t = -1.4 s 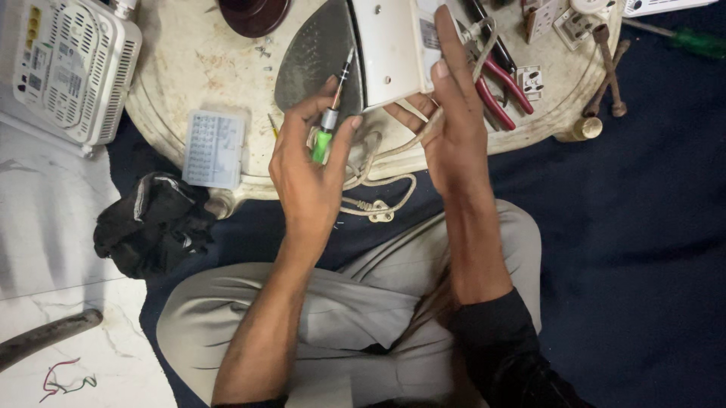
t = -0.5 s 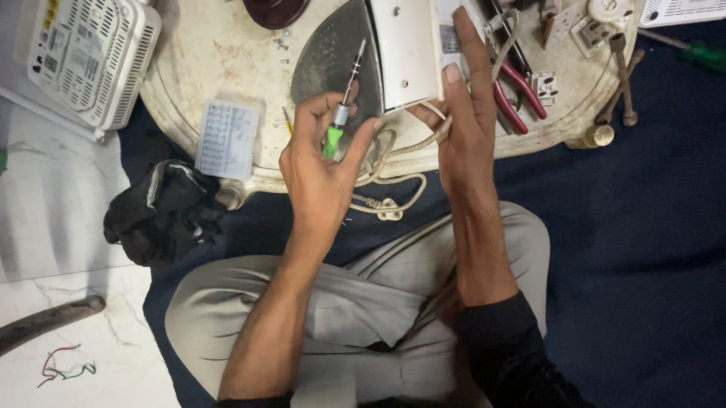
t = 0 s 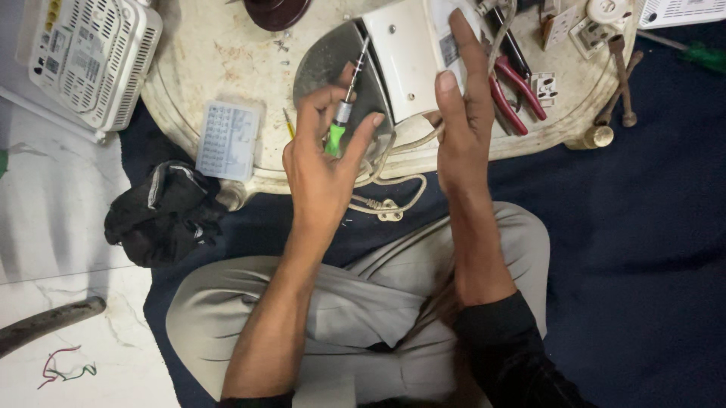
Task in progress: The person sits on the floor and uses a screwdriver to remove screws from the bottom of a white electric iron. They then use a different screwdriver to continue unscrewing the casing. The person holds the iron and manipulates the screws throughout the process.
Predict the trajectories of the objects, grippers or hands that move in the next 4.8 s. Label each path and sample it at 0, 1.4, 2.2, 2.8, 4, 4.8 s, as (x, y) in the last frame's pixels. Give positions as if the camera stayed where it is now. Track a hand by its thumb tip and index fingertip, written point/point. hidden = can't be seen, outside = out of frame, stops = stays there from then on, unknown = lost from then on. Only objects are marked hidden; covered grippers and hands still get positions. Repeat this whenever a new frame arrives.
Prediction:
white electric iron: (392, 66) (386, 68) (400, 66) (407, 53) (412, 40) (387, 51)
green precision screwdriver: (345, 107) (369, 110) (318, 110) (274, 139) (279, 146) (279, 146)
left hand: (375, 120)/(346, 95) (400, 120)/(362, 100) (349, 110)/(335, 92) (293, 128)/(275, 120) (288, 76)/(287, 68) (384, 107)/(383, 88)
right hand: (442, 82)/(457, 29) (412, 100)/(449, 42) (440, 81)/(475, 11) (462, 76)/(494, 21) (469, 61)/(497, 31) (412, 103)/(455, 18)

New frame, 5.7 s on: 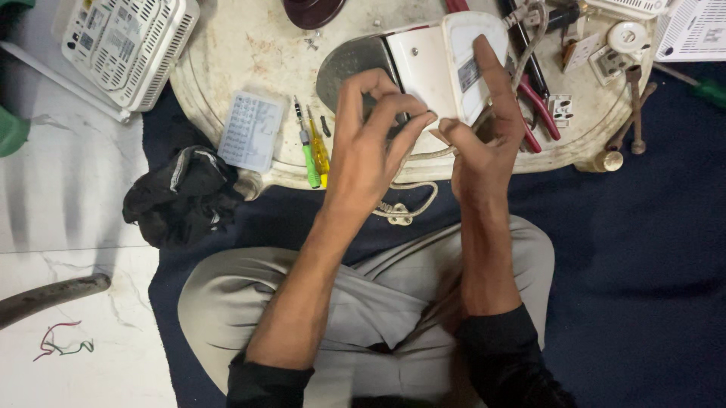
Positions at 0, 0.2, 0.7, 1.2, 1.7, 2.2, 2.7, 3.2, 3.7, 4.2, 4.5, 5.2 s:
green precision screwdriver: (306, 145) (306, 145) (306, 145) (306, 145) (306, 145) (306, 145) (306, 145) (306, 145) (306, 145) (306, 145) (306, 145) (308, 128)
small metal screw: (430, 111) (432, 111) (426, 107) (426, 108) (425, 110) (422, 107) (424, 104) (423, 106) (428, 106) (427, 103) (437, 96) (437, 96)
left hand: (429, 123)/(416, 107) (429, 123)/(419, 107) (421, 119)/(416, 103) (423, 120)/(416, 104) (418, 120)/(414, 105) (420, 114)/(412, 101) (423, 113)/(414, 101) (419, 114)/(413, 98) (424, 117)/(419, 100) (415, 114)/(416, 94) (383, 99)/(386, 85) (331, 146)/(300, 132)
right hand: (450, 136)/(477, 53) (452, 139)/(479, 49) (433, 136)/(475, 52) (430, 133)/(472, 56) (427, 129)/(474, 53) (425, 128)/(476, 55) (423, 126)/(474, 56) (424, 124)/(476, 54) (425, 126)/(479, 55) (427, 126)/(484, 56) (427, 124)/(484, 53) (428, 116)/(491, 48)

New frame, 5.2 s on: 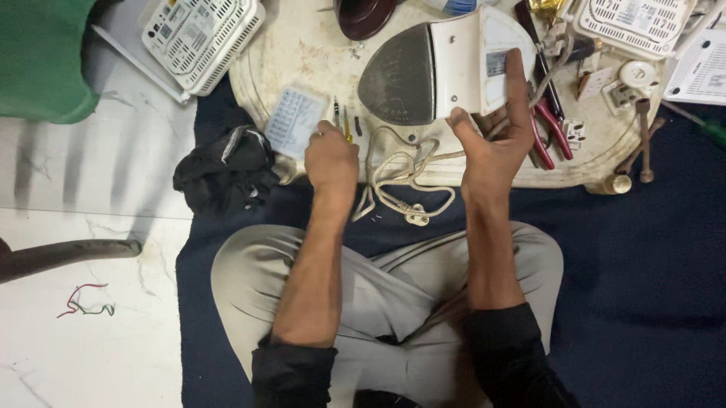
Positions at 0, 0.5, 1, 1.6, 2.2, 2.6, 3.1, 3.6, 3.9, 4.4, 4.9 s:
green precision screwdriver: (338, 127) (344, 119) (331, 136) (344, 135) (402, 127) (409, 126) (407, 124) (405, 122) (403, 125) (324, 124) (327, 130)
left hand: (356, 146)/(329, 132) (354, 126)/(332, 122) (336, 134)/(321, 134) (351, 140)/(332, 135) (389, 139)/(379, 123) (399, 139)/(388, 122) (398, 137)/(387, 122) (395, 138)/(384, 120) (395, 137)/(387, 119) (328, 122)/(310, 121) (340, 143)/(328, 139)
right hand: (450, 113)/(509, 56) (456, 113)/(520, 51) (459, 109)/(518, 53) (458, 109)/(518, 52) (463, 108)/(518, 48) (458, 114)/(509, 52) (456, 115)/(505, 53) (453, 108)/(508, 51) (451, 99)/(504, 54) (466, 97)/(522, 52) (464, 96)/(520, 52)

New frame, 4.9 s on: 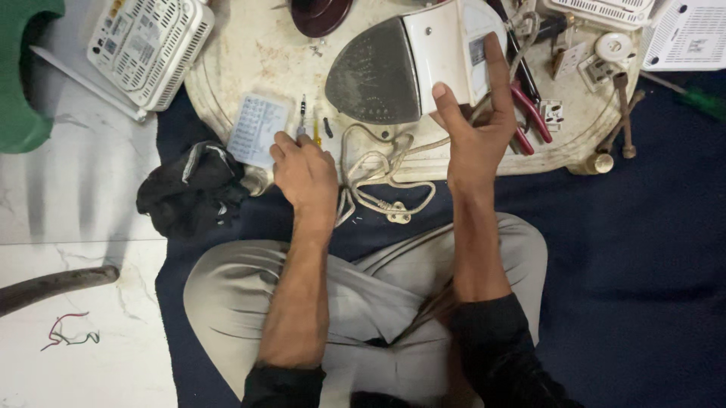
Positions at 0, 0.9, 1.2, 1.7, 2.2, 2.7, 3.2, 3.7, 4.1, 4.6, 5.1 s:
yellow tester screwdriver: (316, 136) (386, 124) (389, 121) (392, 117) (390, 117) (380, 128) (403, 123) (391, 125) (408, 121) (404, 122) (399, 128)
small metal screw: hidden (436, 92) (434, 91) (431, 93) (421, 95) (420, 96) (426, 93) (429, 97) stops
left hand: (316, 146)/(303, 142) (381, 136)/(377, 119) (382, 136)/(377, 115) (375, 156)/(387, 110) (387, 137)/(377, 115) (382, 131)/(379, 137) (405, 141)/(388, 138) (399, 129)/(386, 135) (404, 141)/(396, 125) (409, 133)/(390, 135) (392, 115)/(403, 142)
right hand: (435, 91)/(491, 40) (444, 109)/(485, 45) (434, 106)/(482, 43) (432, 110)/(478, 43) (424, 110)/(470, 44) (424, 110)/(469, 44) (425, 107)/(472, 39) (419, 114)/(472, 42) (404, 128)/(474, 45) (393, 124)/(478, 42) (398, 117)/(481, 43)

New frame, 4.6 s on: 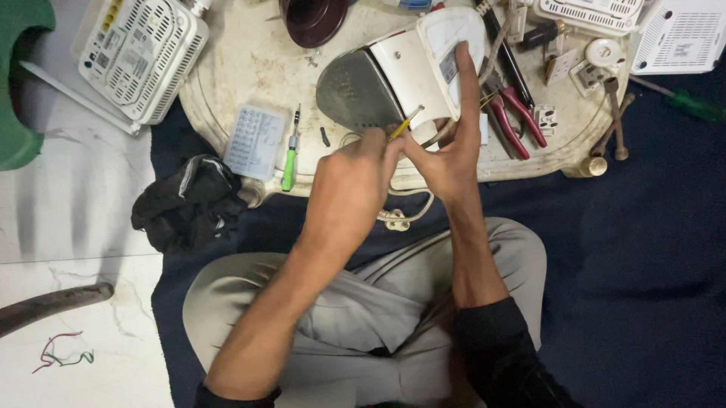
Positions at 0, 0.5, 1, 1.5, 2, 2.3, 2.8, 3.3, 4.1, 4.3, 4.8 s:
left hand: (400, 145)/(382, 148) (382, 128)/(394, 154) (390, 156)/(381, 141) (385, 133)/(394, 157) (403, 150)/(389, 142) (396, 141)/(403, 157) (405, 147)/(390, 135) (402, 148)/(389, 153) (392, 139)/(392, 158) (402, 150)/(383, 156) (382, 133)/(390, 156)

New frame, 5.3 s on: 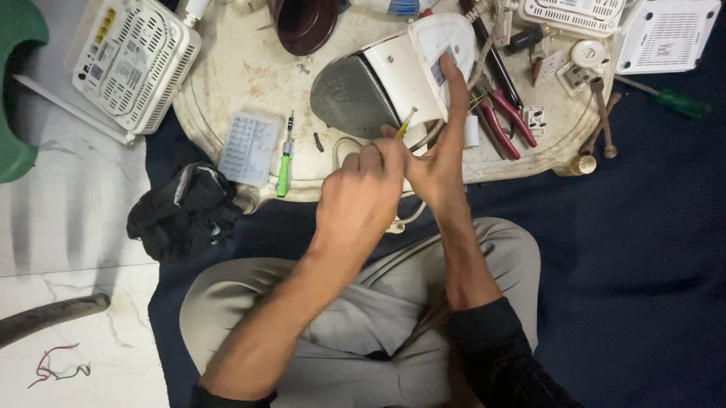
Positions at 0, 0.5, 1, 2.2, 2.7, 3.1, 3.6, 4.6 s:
yellow tester screwdriver: (398, 135) (397, 138) (397, 135) (416, 120) (408, 119) (409, 120) (404, 124) (403, 123)
small metal screw: (414, 109) (415, 111) (419, 107) (430, 109) (421, 109) stops
left hand: (390, 162)/(379, 151) (390, 144)/(397, 159) (399, 149)/(387, 134) (415, 127)/(399, 131) (394, 142)/(388, 139) (392, 148)/(386, 138) (409, 129)/(396, 149) (402, 130)/(385, 140)
right hand: (386, 133)/(449, 70) (382, 139)/(454, 62) (393, 127)/(453, 66) (407, 122)/(474, 73) (395, 125)/(463, 72) (398, 119)/(465, 75) (388, 127)/(459, 72) (391, 125)/(463, 73)

